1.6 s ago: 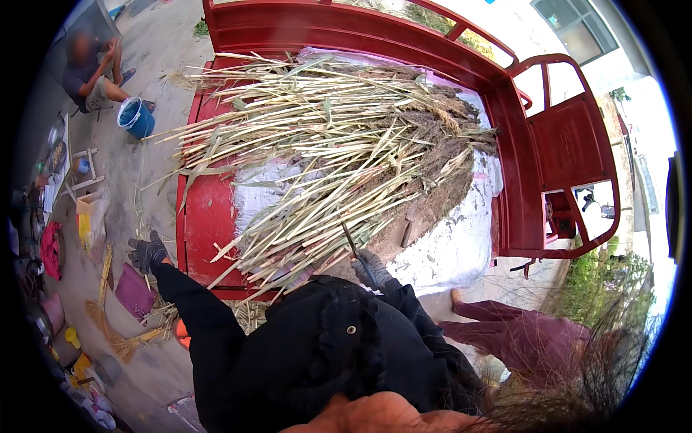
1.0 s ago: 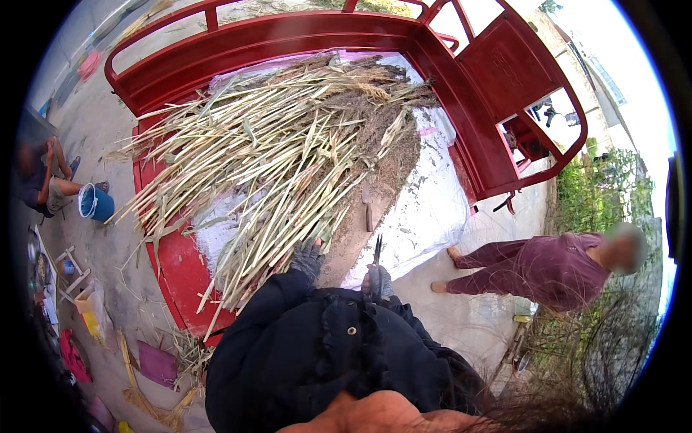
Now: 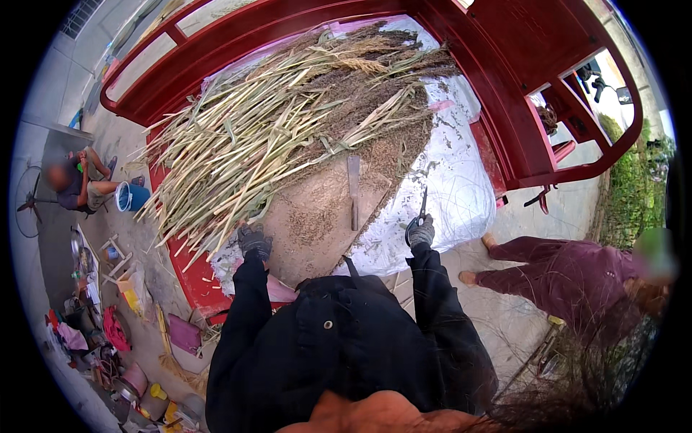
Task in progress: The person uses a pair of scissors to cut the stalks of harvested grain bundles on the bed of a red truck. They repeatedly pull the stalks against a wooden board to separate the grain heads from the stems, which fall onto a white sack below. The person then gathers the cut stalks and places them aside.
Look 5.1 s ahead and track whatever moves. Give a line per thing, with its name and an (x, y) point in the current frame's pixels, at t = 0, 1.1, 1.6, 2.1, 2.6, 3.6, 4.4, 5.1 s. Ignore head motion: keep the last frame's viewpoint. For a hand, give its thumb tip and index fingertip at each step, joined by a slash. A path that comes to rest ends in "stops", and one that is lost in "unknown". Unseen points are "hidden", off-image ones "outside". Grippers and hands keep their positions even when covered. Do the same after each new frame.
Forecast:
black scissors: (421, 220) (427, 194) stops
bundle of stripped sorghum stalks: (362, 130) (353, 136) (348, 134) (342, 194) (333, 213) (318, 210) (301, 225) (315, 194)
left hand: (269, 238)/(258, 224) (275, 294)/(268, 287) (274, 286)/(264, 277) (330, 232)/(320, 218) (284, 291)/(280, 289) (259, 213)/(254, 207) (281, 259)/(274, 252) (222, 356)/(213, 357)
right hand: (417, 219)/(424, 216) (355, 135)/(353, 136) (356, 125)/(351, 131) (341, 195)/(338, 200) (347, 185)/(343, 191) (315, 188)/(305, 196) (288, 205)/(284, 213) (319, 176)/(316, 182)

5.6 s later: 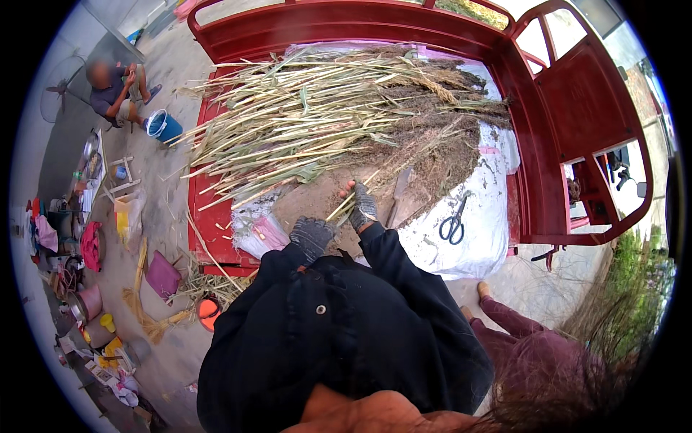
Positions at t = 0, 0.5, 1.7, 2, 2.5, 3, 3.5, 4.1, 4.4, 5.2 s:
bundle of stripped sorghum stalks: (357, 198) (357, 206) (345, 211) (364, 200) (361, 211) (347, 218) (339, 219) (343, 223) (354, 226) (359, 214)
left hand: (321, 235)/(322, 223) (235, 211)/(229, 203) (296, 244)/(293, 236) (229, 287)/(225, 280) (238, 208)/(231, 196) (312, 231)/(310, 223) (303, 247)/(305, 241) (224, 224)/(217, 216) (320, 178)/(317, 168) (308, 242)/(307, 234)
right hand: (359, 182)/(353, 184) (368, 188)/(361, 191) (352, 187)/(346, 191) (368, 185)/(362, 190) (366, 194)/(361, 198) (347, 195)/(344, 198) (336, 199)/(331, 204) (343, 204)/(338, 209) (357, 211)/(350, 216) (359, 198)/(357, 199)

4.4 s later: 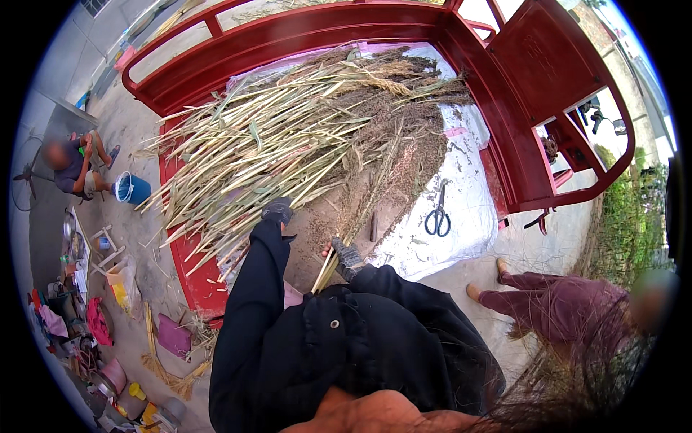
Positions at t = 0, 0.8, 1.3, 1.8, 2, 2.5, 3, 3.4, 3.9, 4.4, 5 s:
bundle of stripped sorghum stalks: (337, 251) (340, 236) (340, 235) (348, 232) (347, 234) (352, 239) (338, 239) (339, 235) (344, 233) (350, 240) (335, 239)
left hand: (292, 210)/(287, 201) (298, 279)/(295, 271) (303, 287)/(298, 284) (225, 356)/(220, 351) (221, 270)/(215, 265) (278, 208)/(275, 202) (293, 269)/(289, 268) (290, 280)/(289, 267) (215, 340)/(210, 335) (251, 237)/(246, 232) (283, 284)/(281, 277)
right hand: (336, 236)/(331, 242) (336, 220)/(334, 221) (340, 219)/(336, 222) (347, 216)/(346, 218) (347, 220)/(345, 224) (353, 219)/(351, 221) (337, 217)/(335, 218) (337, 217)/(334, 221) (346, 213)/(341, 220) (351, 218)/(350, 225) (331, 222)/(326, 222)

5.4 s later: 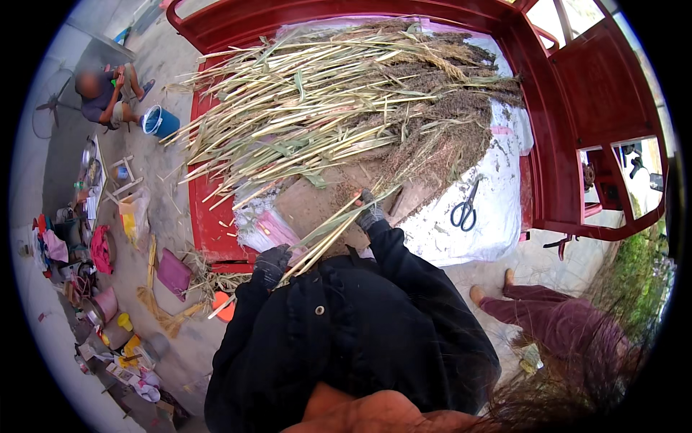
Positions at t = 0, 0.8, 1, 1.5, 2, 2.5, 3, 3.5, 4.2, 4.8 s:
bundle of stripped sorghum stalks: (361, 207) (366, 216) (362, 217) (364, 212) (374, 214) (384, 217) (383, 205) (378, 201) (375, 195) (374, 193)
left hand: (288, 254)/(287, 247) (285, 182)/(288, 174) (284, 184)/(285, 179) (276, 255)/(274, 251) (242, 199)/(239, 193) (325, 170)/(327, 155) (319, 190)/(319, 183) (322, 225)/(322, 223) (249, 253)/(245, 255) (252, 226)/(246, 221)
right hand: (363, 190)/(359, 191) (371, 193)/(371, 202) (366, 194)/(365, 201) (367, 192)/(363, 196) (382, 193)/(377, 200) (390, 196)/(387, 203) (389, 189)/(388, 187) (381, 185)/(380, 184) stops

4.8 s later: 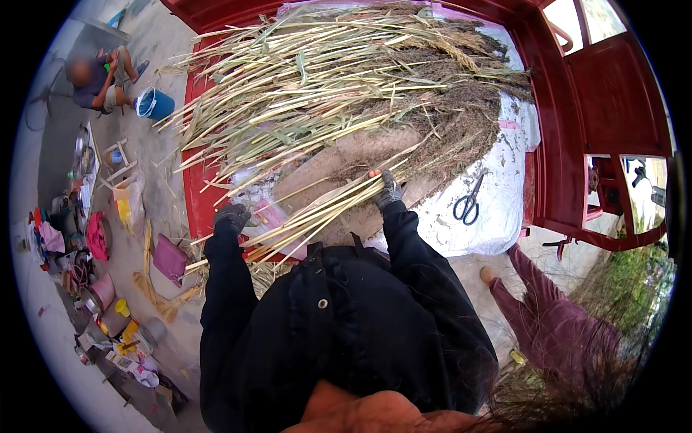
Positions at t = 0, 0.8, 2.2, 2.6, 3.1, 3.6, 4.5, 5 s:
bundle of stripped sorghum stalks: (378, 182) (382, 187) (394, 183) (381, 180) (373, 203) (373, 201) (368, 205) (367, 203)
left hand: (250, 213)/(244, 207) (341, 196)/(338, 191) (178, 233)/(165, 227) (346, 210)/(344, 184) (340, 245)/(341, 234) (344, 236)/(339, 223) (311, 162)/(309, 156) (321, 223)/(319, 222)
right hand: (388, 171)/(382, 171) (383, 177)/(383, 174) (408, 160)/(402, 173) (396, 160)/(393, 170) (378, 181)/(376, 187) (375, 184)/(374, 188) (371, 185)/(371, 190) (372, 184)/(368, 186)

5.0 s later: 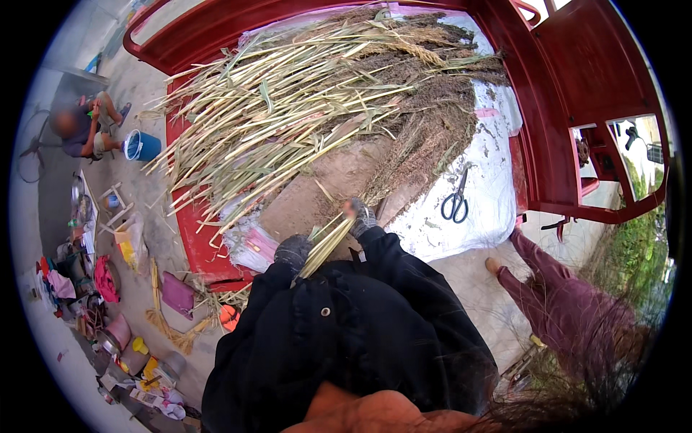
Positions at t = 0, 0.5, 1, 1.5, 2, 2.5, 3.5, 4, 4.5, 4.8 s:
bundle of stripped sorghum stalks: (350, 220) (354, 218) (360, 222) (353, 208) (352, 207) (361, 200) (359, 201) (352, 201) (351, 198) (355, 201)
left hand: (308, 247)/(306, 247) (212, 265)/(204, 259) (315, 166)/(314, 162) (312, 236)/(307, 234) (309, 241)/(310, 239) (239, 305)/(237, 300) (293, 250)/(289, 247) (296, 259)/(297, 259) (248, 302)/(249, 298) (204, 333)/(200, 334)
right hand: (352, 200)/(348, 203) (355, 201)/(352, 206) (362, 202)/(358, 204) (352, 191)/(347, 191) (354, 191)/(353, 191) (363, 181)/(364, 187) (359, 187)/(362, 182) (352, 188)/(353, 185) stops

